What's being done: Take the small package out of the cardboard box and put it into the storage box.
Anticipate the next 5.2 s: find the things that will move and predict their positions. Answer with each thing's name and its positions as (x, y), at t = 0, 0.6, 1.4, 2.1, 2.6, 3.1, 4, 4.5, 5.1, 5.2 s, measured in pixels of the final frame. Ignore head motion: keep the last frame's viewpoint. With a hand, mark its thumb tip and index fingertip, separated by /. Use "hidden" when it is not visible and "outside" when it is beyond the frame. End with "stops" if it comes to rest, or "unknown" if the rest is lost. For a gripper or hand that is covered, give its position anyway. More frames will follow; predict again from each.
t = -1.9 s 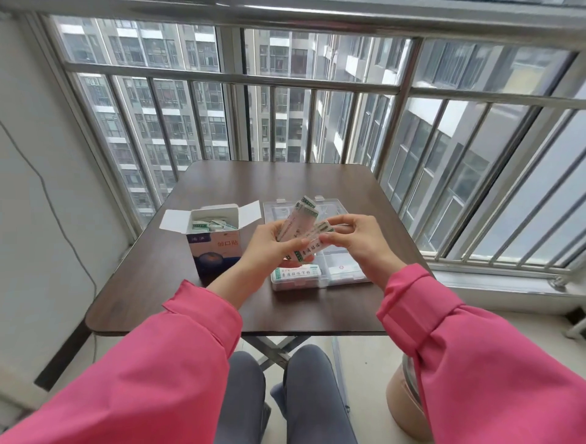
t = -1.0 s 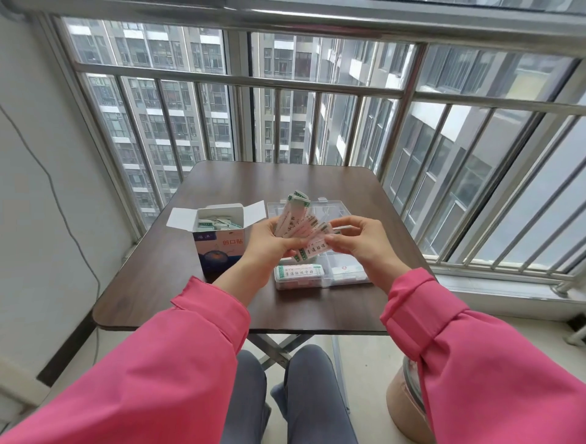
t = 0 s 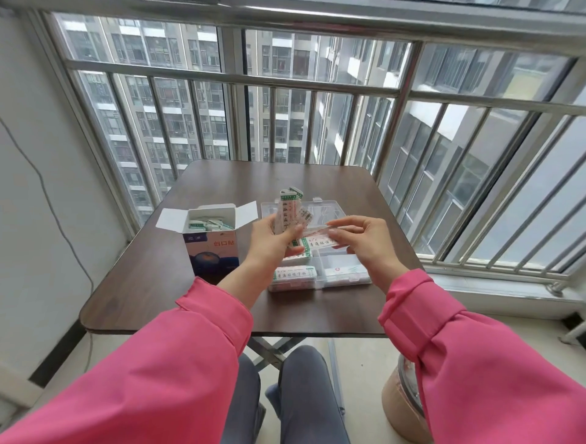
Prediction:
bunch of wrapped bandages: (289, 211) (295, 212) (280, 207) (287, 209) (289, 209) (287, 208) (293, 207) (299, 209) (311, 216) (306, 216)
green and white wrapped bandage: (319, 240) (322, 242) (343, 240) (332, 256) (329, 257) (336, 256) (337, 249) (330, 257) (338, 257) (338, 257)
left hand: (302, 226)/(299, 216) (310, 226)/(306, 215) (295, 217)/(288, 211) (300, 219)/(294, 212) (305, 218)/(298, 212) (301, 217)/(294, 210) (307, 215)/(301, 210) (314, 218)/(309, 215) (308, 219)/(322, 227) (307, 222)/(315, 225)
right hand: (326, 233)/(327, 226) (324, 235)/(330, 233) (349, 233)/(352, 234) (333, 254)/(329, 252) (325, 244)/(338, 249) (335, 233)/(332, 251) (345, 247)/(344, 244) (338, 244)/(346, 256) (321, 230)/(326, 225) (320, 229)/(328, 216)

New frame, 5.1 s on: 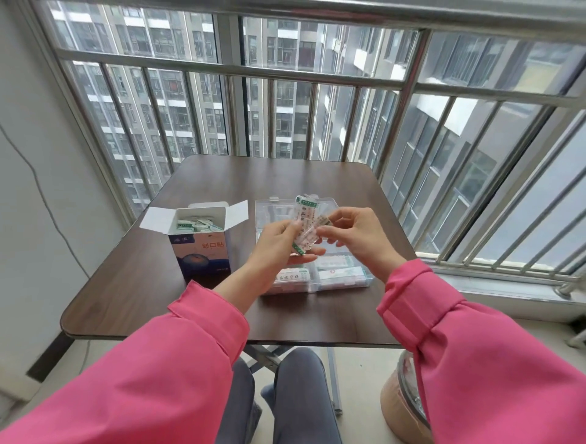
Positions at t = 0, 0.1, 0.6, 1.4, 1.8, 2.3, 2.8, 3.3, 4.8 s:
bunch of wrapped bandages: (305, 218) (299, 217) (295, 214) (317, 220) (326, 226) (327, 227) (328, 232) (318, 226) (306, 208)
green and white wrapped bandage: (311, 235) (309, 235) (320, 235) (332, 252) (332, 255) (331, 258) (330, 252) (326, 252) (333, 238)
left hand: (301, 221)/(316, 229) (301, 224)/(309, 228) (307, 227)/(309, 223) (313, 225)/(314, 235) (319, 233)/(314, 240) (321, 232)/(314, 237) (320, 237)/(312, 242) (318, 224)/(314, 241) (298, 211)/(310, 219)
right hand: (315, 233)/(321, 228) (314, 232)/(323, 218) (327, 224)/(337, 219) (341, 243)/(341, 242) (340, 250)/(339, 245) (339, 255)/(336, 252) (342, 247)/(334, 248) (353, 248)/(338, 250) (345, 221)/(344, 214)

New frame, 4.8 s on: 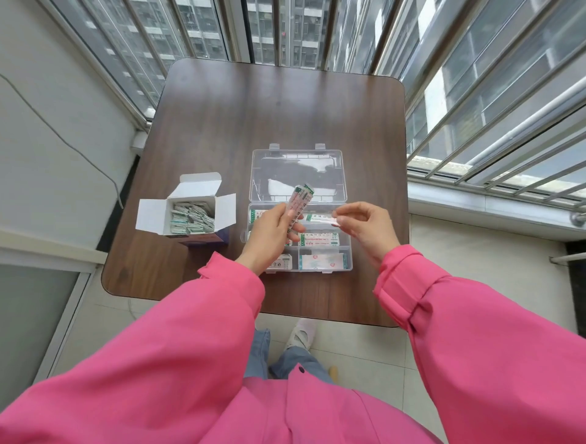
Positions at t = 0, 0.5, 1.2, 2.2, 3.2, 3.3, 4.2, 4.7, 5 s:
bunch of wrapped bandages: (298, 203) (305, 223) (308, 226) (296, 213) (289, 224) (282, 221) (282, 213) (313, 241) (318, 239)
green and white wrapped bandage: (322, 220) (319, 238) (314, 240) (321, 241) (321, 241) (321, 241) hidden hidden hidden
green and white wrapped bandage: hidden hidden hidden (307, 226) (313, 236) (315, 235) (318, 254) stops
left hand: (289, 208)/(301, 215) (295, 226)/(299, 227) (299, 229)/(299, 230) (301, 222)/(302, 220) (294, 232)/(295, 230) (289, 225)/(289, 229) (286, 216)/(290, 217) (316, 239)/(319, 251) (314, 232)/(316, 242)
right hand: (337, 218)/(337, 214) (333, 233)/(331, 228) (323, 237)/(317, 232) (314, 228)/(324, 226) (326, 236)/(330, 239) (330, 233)/(334, 238) (330, 229)/(334, 224) (317, 233)/(325, 231) (326, 229)/(327, 232)

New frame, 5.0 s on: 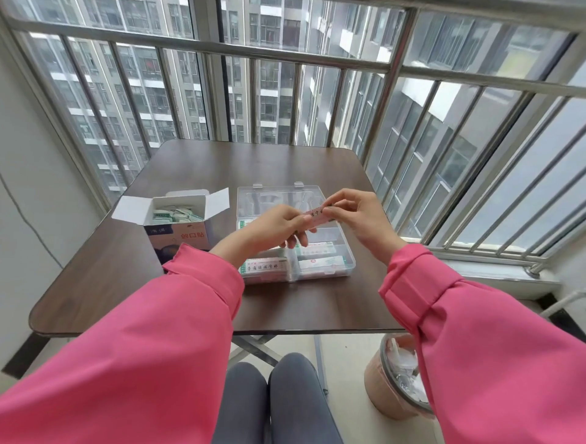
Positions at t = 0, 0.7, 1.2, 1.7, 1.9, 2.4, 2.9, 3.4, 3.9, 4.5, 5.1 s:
bunch of wrapped bandages: (316, 217) (314, 247) (314, 248) hidden hidden hidden hidden hidden hidden hidden hidden
bunch of wrapped bandages: hidden hidden hidden hidden hidden hidden hidden hidden (204, 218) (222, 191) (274, 216)
left hand: (310, 216)/(313, 231) (301, 230)/(297, 235) (291, 218)/(295, 210) (187, 249)/(168, 184) (182, 248)/(180, 196) (186, 254)/(186, 207) (186, 255)/(190, 209) (191, 259)/(192, 208) (189, 252)/(193, 203) (215, 196)/(209, 159) (283, 222)/(290, 222)
right hand: (321, 212)/(324, 208) (324, 238)/(321, 235) (318, 226)/(319, 227) (199, 213)/(201, 203) (201, 220)/(206, 215) (202, 241)/(204, 233) (214, 221)/(212, 221) (204, 219)/(209, 221) (211, 197)/(214, 196) (239, 176)/(233, 172) (287, 218)/(292, 212)

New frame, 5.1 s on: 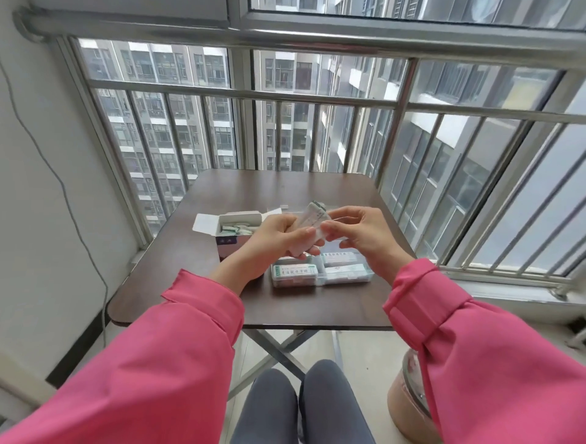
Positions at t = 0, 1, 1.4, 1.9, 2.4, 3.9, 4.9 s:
bunch of wrapped bandages: (309, 224) (308, 221) (308, 221) (313, 219) (312, 215) (316, 213) (330, 231)
green and white wrapped bandage: hidden (341, 241) (337, 256) (341, 255) hidden hidden hidden
green and white wrapped bandage: hidden hidden hidden (328, 234) (339, 252) (341, 255) hidden
green and white wrapped bandage: hidden hidden hidden hidden hidden (337, 236) (337, 254)
left hand: (316, 229)/(321, 230) (314, 230)/(309, 225) (314, 230)/(308, 226) (325, 229)/(318, 225) (314, 221)/(314, 218) (314, 221)/(317, 225) (322, 236)/(321, 241)
right hand: (320, 225)/(323, 220) (353, 241)/(352, 237) (345, 251)/(340, 249) (336, 222)/(335, 226) (347, 247)/(347, 247) (345, 234)/(346, 227) (342, 247)/(340, 245)

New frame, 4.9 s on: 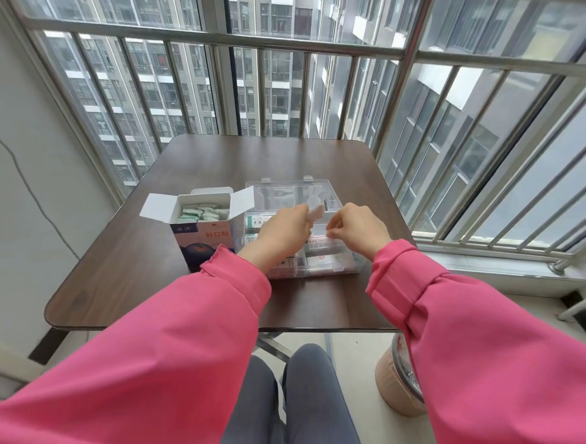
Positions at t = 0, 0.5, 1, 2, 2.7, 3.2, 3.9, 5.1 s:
bunch of wrapped bandages: (314, 213) (312, 203) (309, 200) (297, 206) (308, 215) (312, 216) (300, 204) (323, 218)
white wrapped bandage: hidden hidden hidden (334, 245) (328, 261) stops
left hand: (304, 219)/(304, 224) (299, 211)/(303, 218) (313, 215)/(313, 213) (295, 210)/(299, 221) (308, 225)/(316, 219) (313, 222)/(315, 222) (298, 207)/(299, 211) (306, 216)/(308, 215)
right hand: (328, 231)/(326, 229) (344, 221)/(332, 223) (338, 208)/(325, 211) (360, 237)/(350, 228) (343, 250)/(343, 241) (329, 209)/(325, 217) (336, 231)/(332, 231) (333, 211)/(338, 212)

